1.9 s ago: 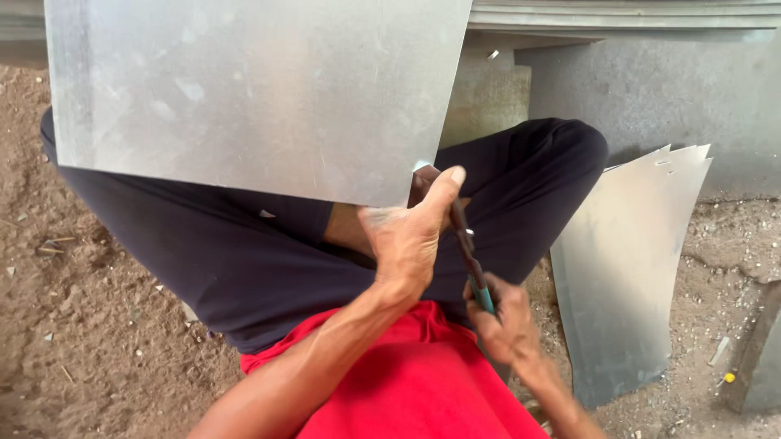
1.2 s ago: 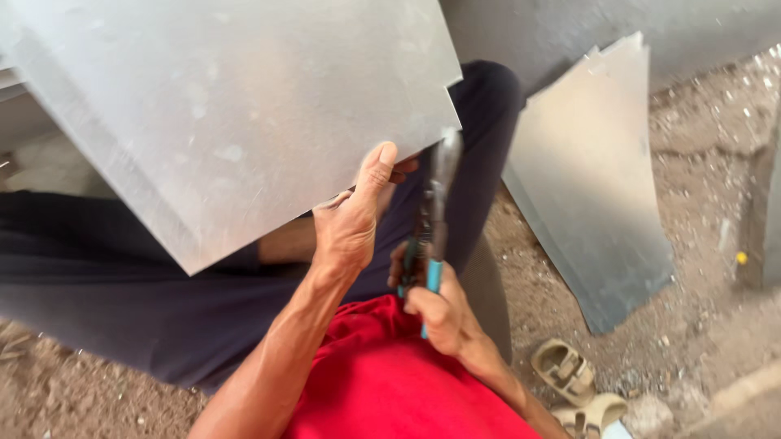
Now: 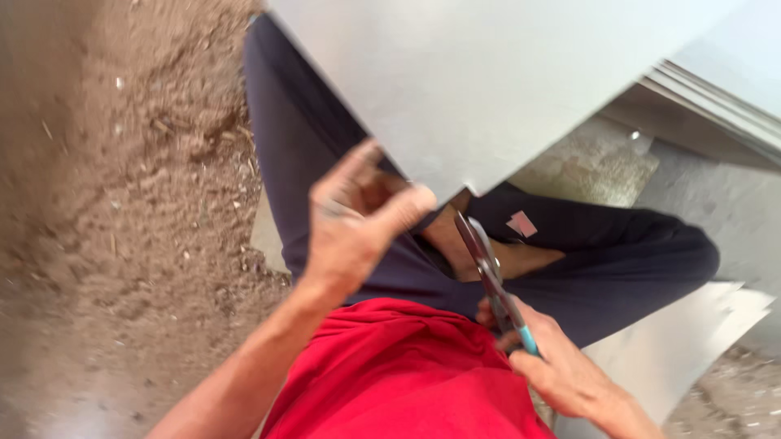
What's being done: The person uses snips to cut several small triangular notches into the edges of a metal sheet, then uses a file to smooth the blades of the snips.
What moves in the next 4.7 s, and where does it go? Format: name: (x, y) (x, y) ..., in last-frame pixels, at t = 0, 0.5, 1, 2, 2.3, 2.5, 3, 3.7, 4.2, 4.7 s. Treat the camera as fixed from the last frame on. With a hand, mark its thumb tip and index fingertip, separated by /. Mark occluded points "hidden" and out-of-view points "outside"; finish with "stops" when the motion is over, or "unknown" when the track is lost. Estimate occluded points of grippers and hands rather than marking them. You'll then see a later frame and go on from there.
tin snips with teal handles: (491, 276) (480, 248) (498, 279) (475, 304) (459, 270) (462, 265) (502, 322) (477, 334) (477, 334) (467, 320)
notched metal sheet: (476, 67) (469, 57) (480, 89) (604, 143) (602, 147) (606, 148) (596, 127) (636, 298) (626, 388) (631, 374)
left hand: (417, 193)/(401, 146) (387, 205)/(353, 128) (436, 234)/(437, 186) (430, 181)/(430, 168) (437, 201)/(424, 181) (434, 200)/(391, 183) (498, 144)/(495, 156) (601, 294)/(590, 294) (654, 421)/(640, 404) (500, 349)/(480, 359)
right hand: (512, 356)/(485, 309) (503, 333)/(462, 260) (504, 346)/(498, 325) (488, 374)/(474, 354) (473, 347)/(455, 299) (478, 335)/(461, 299) (522, 371)/(537, 356) outside outside (504, 409)/(499, 408)

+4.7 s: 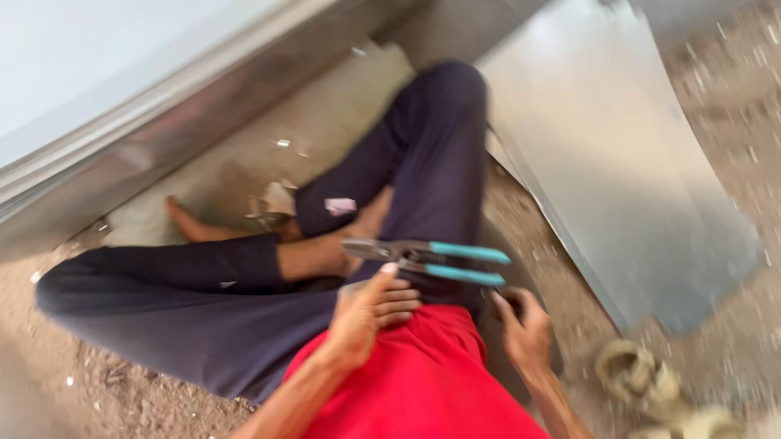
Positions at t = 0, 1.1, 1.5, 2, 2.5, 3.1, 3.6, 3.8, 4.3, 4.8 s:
tin snips with teal handles: (415, 256) (326, 194) (298, 195) (316, 201) (156, 147) (180, 111) (179, 103) (155, 93) (135, 102) (135, 98)
thin metal file: hidden hidden (414, 223) (420, 237) (423, 133) (138, 126) (98, 94) (41, 84) (100, 95) outside
left hand: (393, 268)/(405, 285) (309, 267)/(309, 217) (250, 230)/(255, 203) (273, 230)/(258, 200) (88, 233)/outside (83, 170)/(83, 117) (64, 166)/(69, 112) (40, 166)/(52, 112) (3, 178)/(28, 122) (19, 180)/(37, 129)
right hand: (499, 293)/(502, 294) (382, 283)/(395, 254) (446, 192)/(414, 203) (479, 253)/(454, 240) (460, 213)/(451, 158) (242, 205)/(225, 164) (205, 172)/(164, 131) (183, 173)/(136, 137) (193, 179)/(156, 149) (122, 106)/(75, 73)

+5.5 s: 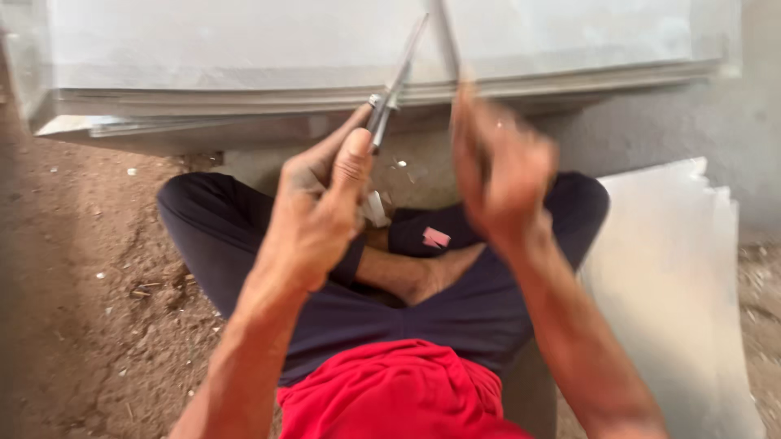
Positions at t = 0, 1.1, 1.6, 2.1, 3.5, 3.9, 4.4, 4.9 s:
tin snips with teal handles: (386, 104) (465, 131) (491, 119) outside outside outside outside (466, 4)
thin metal file: (445, 43) (676, 80) (589, 56) (540, 50) (449, 238) (457, 54) outside outside
left hand: (368, 149)/(377, 113) (448, 160)/(459, 160) (470, 141)/(450, 140) (445, 8)/outside (444, 3)/outside (461, 12)/outside (463, 14)/outside (458, 14)/outside
right hand: (463, 135)/(466, 107) (545, 164)/(562, 131) (586, 139)/(580, 131) (539, 115)/(534, 74) (440, 287)/(424, 263) (464, 160)/(477, 110) (474, 71)/(486, 31) (454, 91)/(465, 53)

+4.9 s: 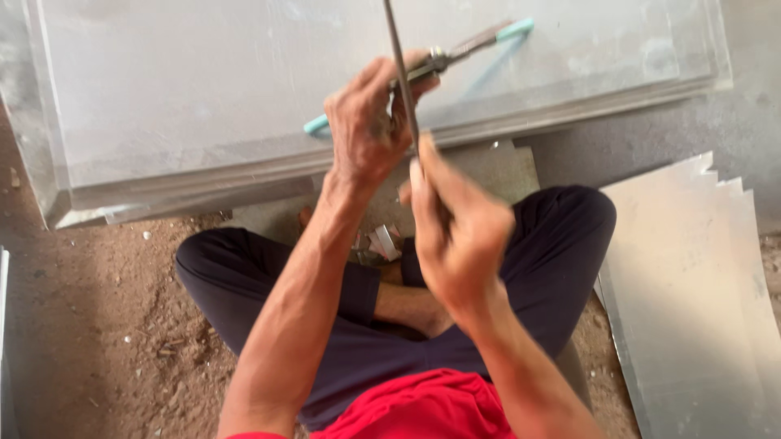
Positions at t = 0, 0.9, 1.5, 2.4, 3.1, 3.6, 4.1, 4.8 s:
tin snips with teal handles: (433, 63) (449, 122) (535, 94) (345, 70) (350, 69) (351, 62) (430, 253) (499, 329)
thin metal file: (403, 79) (497, 86) (601, 90) (393, 120) (326, 64) (368, 76) (537, 299) (506, 360)
left hand: (426, 73)/(426, 53) (472, 158)/(447, 103) (535, 120)/(521, 22) (366, 89)/(357, 50) (366, 84)/(348, 58) (364, 80)/(351, 48) (412, 212)/(440, 241) (430, 244)/(437, 223)
right hand: (429, 157)/(435, 120) (519, 128)/(516, 120) (576, 114)/(596, 90) (441, 183)/(439, 151) (370, 153)/(364, 116) (402, 153)/(399, 123) (541, 315)/(561, 276) (506, 385)/(486, 357)

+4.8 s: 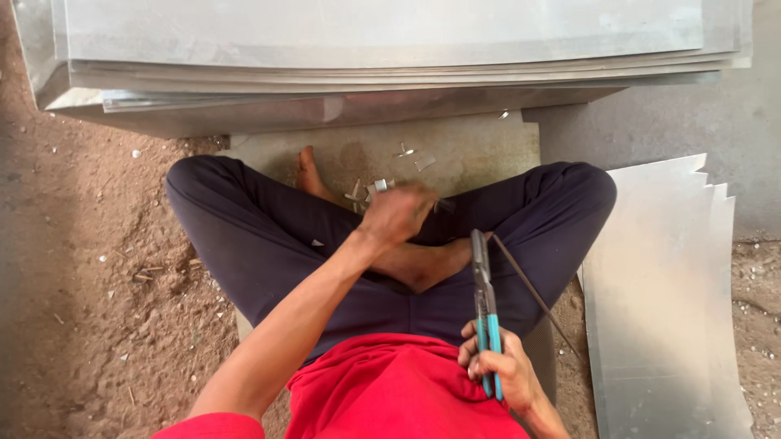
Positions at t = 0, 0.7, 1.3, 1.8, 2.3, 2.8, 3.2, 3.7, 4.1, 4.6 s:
tin snips with teal handles: (484, 305) (498, 304) (554, 298) (569, 300) (545, 270) (467, 202) (376, 207) (378, 182) (425, 203) (552, 259)
thin metal file: (537, 296) (537, 296) (537, 296) (522, 308) hidden hidden hidden hidden hidden hidden
plain metal sheet: (384, 30) (384, 30) (384, 30) (384, 30) (384, 30) (310, 11) (295, 28) (304, 37) (315, 34) (376, 69)
left hand: (430, 208)/(441, 188) (411, 227)/(414, 206) (457, 226)/(455, 218) (496, 309)/(515, 306) (355, 145)/(359, 116) (211, 139)/(198, 139) (252, 180)/(256, 174) (260, 178)/(234, 199) (204, 143)/(225, 148) (400, 155)/(417, 179)
right hand: (483, 358)/(466, 331) (488, 362)/(471, 332) (510, 341)/(523, 323) (521, 342)/(543, 319) (494, 319)/(488, 294) (442, 263)/(430, 250) (418, 244)/(390, 230) (414, 198)/(417, 196) (462, 221)/(462, 215) (539, 319)/(528, 310)

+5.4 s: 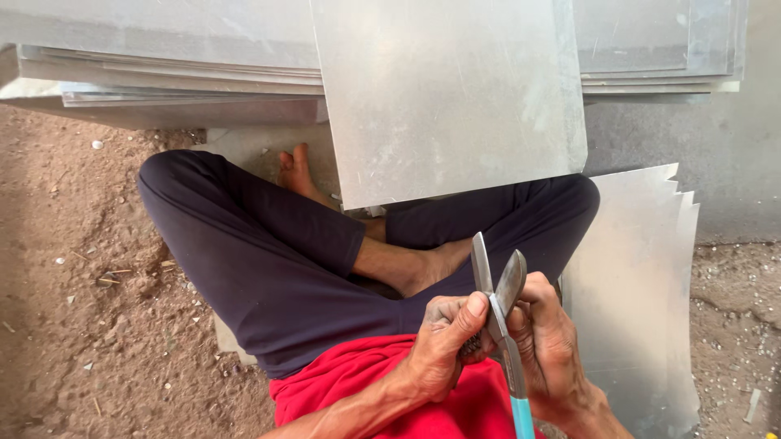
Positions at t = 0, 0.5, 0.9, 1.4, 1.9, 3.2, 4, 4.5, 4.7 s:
tin snips with teal handles: (502, 327) (495, 296) (470, 268) (454, 245) (454, 247) (540, 269) (427, 254) stops
plain metal sheet: (451, 95) (451, 95) (435, 109) (418, 107) (440, 115) (487, 115) (373, 111) (362, 104) (364, 106)
left hand: (472, 298)/(493, 334) (469, 267)/(496, 286) (364, 194)/(374, 195) (360, 185)/(370, 179) (353, 111)/(349, 154) (553, 200)/(550, 196) (365, 217)/(347, 173) stops
right hand: (513, 310)/(502, 304) (475, 367)/(457, 342) (492, 327)/(473, 305) (482, 296)/(470, 281) (491, 296)/(496, 293) (519, 318)/(512, 315) (458, 324)/(422, 277) (446, 319)/(420, 273) (447, 312)/(436, 293)

